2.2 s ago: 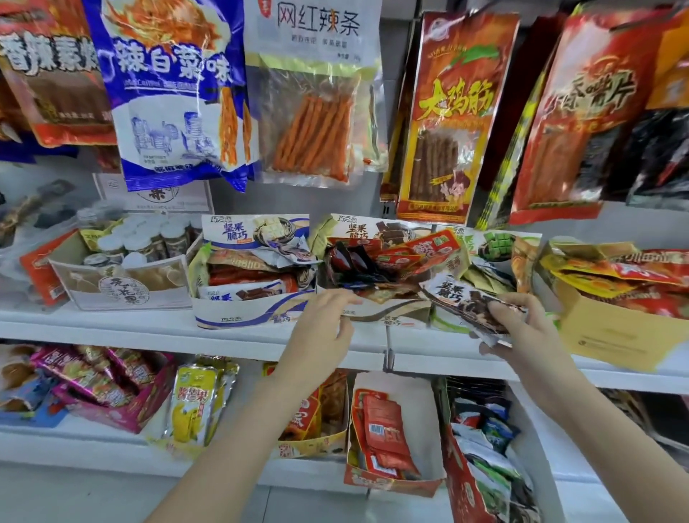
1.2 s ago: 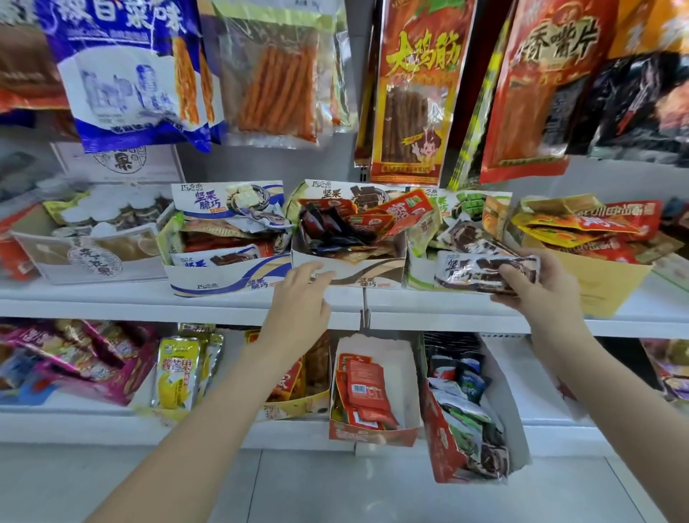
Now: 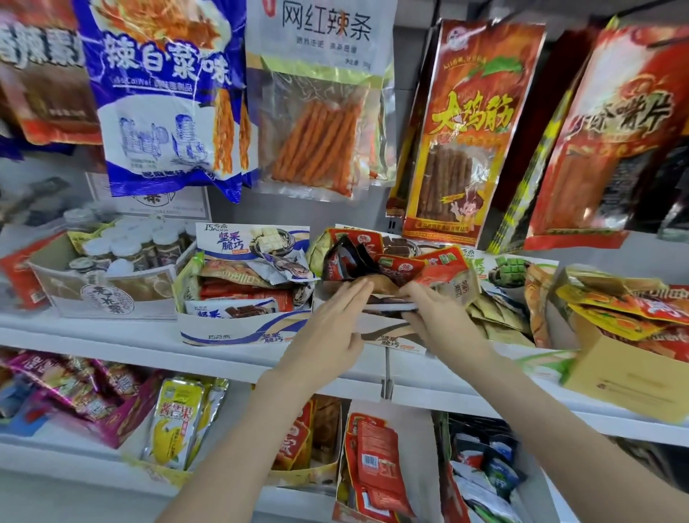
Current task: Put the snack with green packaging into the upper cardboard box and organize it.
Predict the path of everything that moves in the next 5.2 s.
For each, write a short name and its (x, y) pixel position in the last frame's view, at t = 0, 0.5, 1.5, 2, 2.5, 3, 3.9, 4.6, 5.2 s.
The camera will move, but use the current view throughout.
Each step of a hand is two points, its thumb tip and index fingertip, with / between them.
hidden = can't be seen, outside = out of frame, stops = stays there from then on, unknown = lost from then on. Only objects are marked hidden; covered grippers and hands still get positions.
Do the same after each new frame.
brown tofu snack packet: (379, 285) (368, 289) (349, 296) (367, 295) (441, 300) (426, 467) (380, 454) (385, 449) (353, 430)
brown tofu snack packet: hidden hidden hidden (372, 296) (471, 269) (467, 436) (471, 409) (431, 522) (474, 458)
left hand: (360, 324)/(374, 272) (337, 337)/(349, 284) (339, 341)/(347, 285) (351, 323)/(347, 276) (355, 310)/(354, 275) (415, 448)/(401, 401) (356, 449)/(357, 447) (374, 422)/(373, 418) (341, 447)/(339, 402)
right hand: (403, 307)/(400, 296) (378, 289)/(380, 280) (346, 305)/(357, 294) (356, 309)/(354, 293) (475, 270)/(467, 273) (428, 407)/(447, 413) (478, 392)/(469, 390) (396, 453)/(369, 431) (450, 430)/(447, 414)

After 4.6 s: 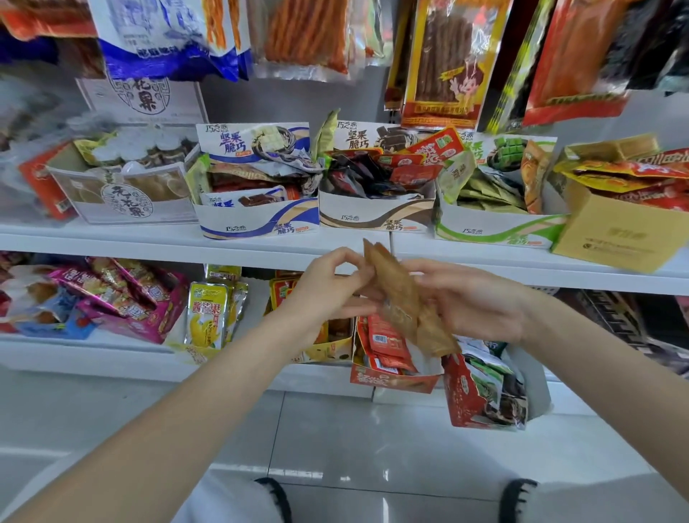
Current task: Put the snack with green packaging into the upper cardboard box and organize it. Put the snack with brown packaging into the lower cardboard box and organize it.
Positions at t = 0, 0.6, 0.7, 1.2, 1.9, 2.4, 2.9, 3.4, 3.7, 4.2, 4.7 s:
brown tofu snack packet: (392, 289) (363, 289) (380, 292) (509, 331) (436, 291) (403, 310) (420, 350) (410, 329) stops
brown tofu snack packet: (431, 324) (466, 294) (466, 303) (491, 310) (463, 293) (427, 310) (425, 344) (415, 327) (413, 333) (410, 339) (410, 339)
red and yellow papaya snack packet: hidden hidden hidden hidden (386, 325) (375, 325) (376, 343) (370, 328) (369, 326) (371, 336) (367, 352)
red tofu snack packets: (385, 344) (385, 344) (385, 344) (392, 340) hidden hidden (373, 320) (392, 310) (393, 309) (400, 324) (400, 317)
left hand: (381, 268)/(380, 268) (354, 299)/(350, 268) (371, 306)/(372, 271) (388, 335)/(397, 326) (385, 311)/(386, 300) (373, 307)/(370, 293) (369, 342)/(369, 333) (364, 324)/(359, 310) (360, 319)/(353, 302) (353, 330)/(359, 311) (344, 344)/(360, 329)
right hand: (401, 283)/(378, 277) (448, 279)/(445, 271) (455, 285)/(449, 283) (483, 311)/(485, 276) (462, 291)/(463, 281) (431, 305)/(435, 298) (434, 338)/(437, 344) (435, 314)/(423, 302) (434, 310)/(431, 291) (398, 326)/(401, 315) (411, 311)/(420, 301)

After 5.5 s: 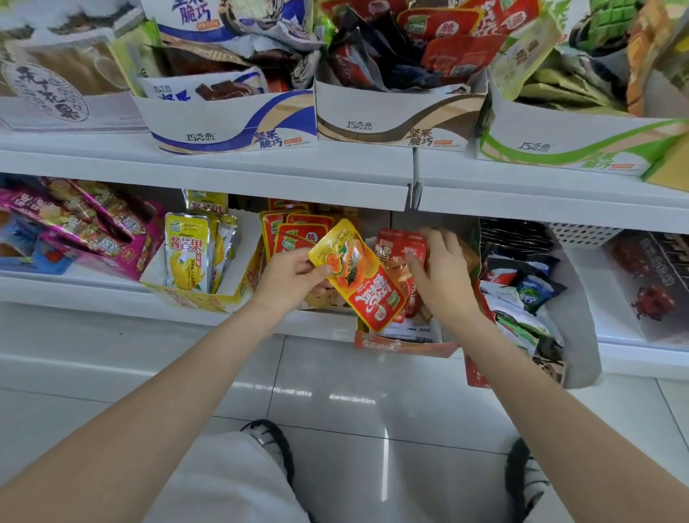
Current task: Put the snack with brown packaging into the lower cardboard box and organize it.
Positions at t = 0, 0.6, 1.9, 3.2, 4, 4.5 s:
red and yellow papaya snack packet: (358, 274) (359, 271) (280, 264) (276, 263) (262, 266) (262, 266)
left hand: (330, 266)/(335, 260) (261, 271)/(264, 232) (270, 266)/(257, 224) (272, 259)/(246, 240) (252, 267)/(228, 227) (351, 164)/(359, 108)
right hand: (405, 252)/(418, 227) (364, 265)/(358, 252) (301, 263)/(308, 257) (312, 251)/(312, 227) (321, 278)/(319, 243) (511, 134)/(527, 79)

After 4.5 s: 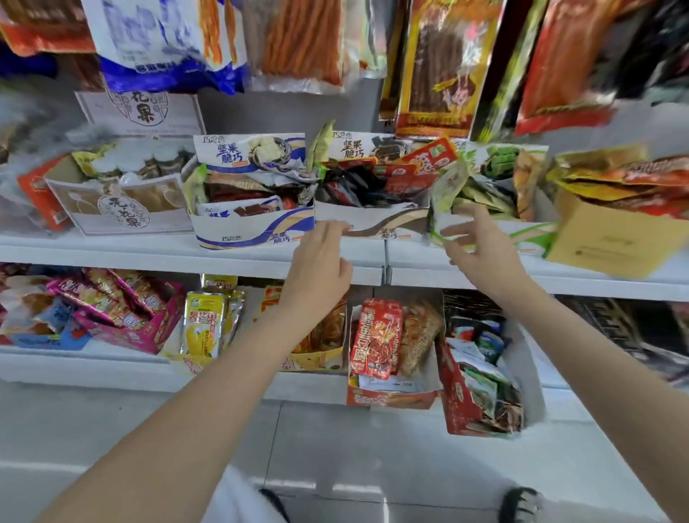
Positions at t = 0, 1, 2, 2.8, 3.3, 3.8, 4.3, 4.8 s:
red and yellow papaya snack packet: hidden hidden (413, 323) (338, 305) (332, 336) (301, 306) (285, 314) (284, 309)
red and yellow papaya snack packet: (428, 161) (406, 165) (425, 314) (424, 292) (346, 363) (295, 325) (276, 332) (272, 326)
left hand: (342, 256)/(347, 221) (361, 225)/(376, 204) (418, 306)/(421, 287) (336, 288)/(337, 284) (338, 346)/(344, 336) (260, 364)/(277, 330) (264, 369)/(273, 350) (266, 358)/(274, 339)
right hand: (444, 237)/(449, 204) (403, 160)/(401, 155) (442, 270)/(442, 259) (436, 281)/(441, 283) (353, 360)/(351, 337) (299, 323)/(308, 312) (281, 330)/(294, 321) (282, 341)/(299, 328)

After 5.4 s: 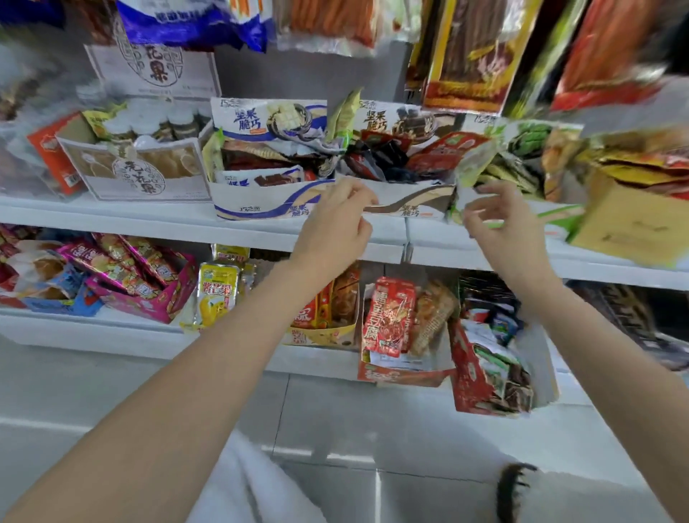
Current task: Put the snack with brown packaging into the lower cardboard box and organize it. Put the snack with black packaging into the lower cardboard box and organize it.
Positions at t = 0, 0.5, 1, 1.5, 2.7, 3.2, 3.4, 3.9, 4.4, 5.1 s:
red tofu snack packet: (436, 159) (434, 165) (484, 120) (458, 294) (444, 267) (399, 308) (399, 319) (378, 318) stops
red and yellow papaya snack packet: (458, 145) (493, 123) (539, 95) (492, 230) (462, 324) (489, 304) (487, 323) (404, 319) (343, 283) (351, 288)
left hand: (361, 213)/(375, 195) (382, 206)/(400, 181) (382, 214)/(402, 184) (452, 277)/(445, 254) (404, 278)/(421, 267) (395, 279)/(394, 272) (389, 291)/(394, 281) (301, 297)/(320, 280) (288, 307)/(299, 299) (288, 313)/(291, 308)
right hand: (461, 206)/(472, 187) (449, 166)/(454, 146) (521, 99)/(527, 100) (477, 255)/(477, 238) (451, 261)/(464, 272) (481, 291)/(474, 294) (480, 311)/(473, 315) (408, 320)/(399, 314) (345, 291)/(335, 283) (358, 291)/(346, 284)

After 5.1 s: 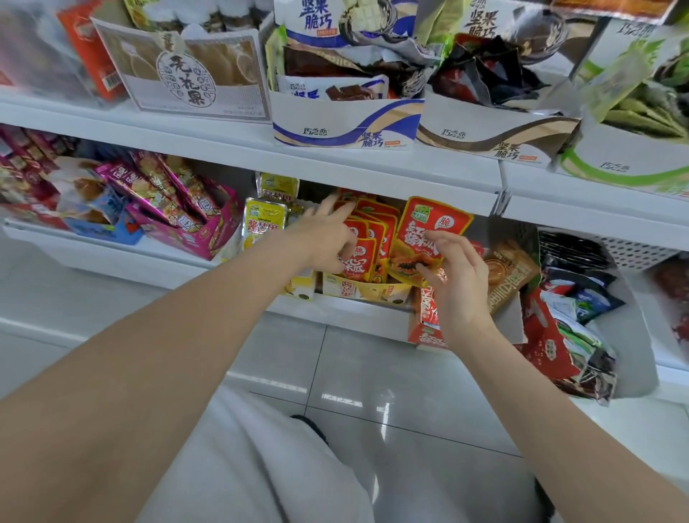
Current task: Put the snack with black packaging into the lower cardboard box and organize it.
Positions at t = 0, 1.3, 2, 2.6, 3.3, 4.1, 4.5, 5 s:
brown tofu snack packet: (508, 275) (508, 275) (508, 275) (508, 275) (508, 276) (524, 285) (561, 289) (495, 291)
red and yellow papaya snack packet: (426, 239) (382, 242) (380, 226) (389, 230) hidden hidden (443, 230) (443, 230)
brown tofu snack packet: (408, 246) (408, 246) (408, 246) (408, 246) (418, 254) (437, 255) (502, 273) (473, 287)
left hand: (343, 262)/(346, 257) (346, 260)/(354, 233) (350, 260)/(358, 223) (366, 261)/(366, 220) (401, 257)/(422, 222) (439, 242)/(444, 238) (490, 263)/(490, 254) (465, 273)/(471, 256)
right hand: (433, 244)/(421, 234) (376, 245)/(382, 239) (369, 247)/(367, 224) (408, 225)/(418, 215) (547, 279)/(540, 273) (570, 273)/(565, 262) (616, 274)/(613, 273) (530, 271)/(536, 256)

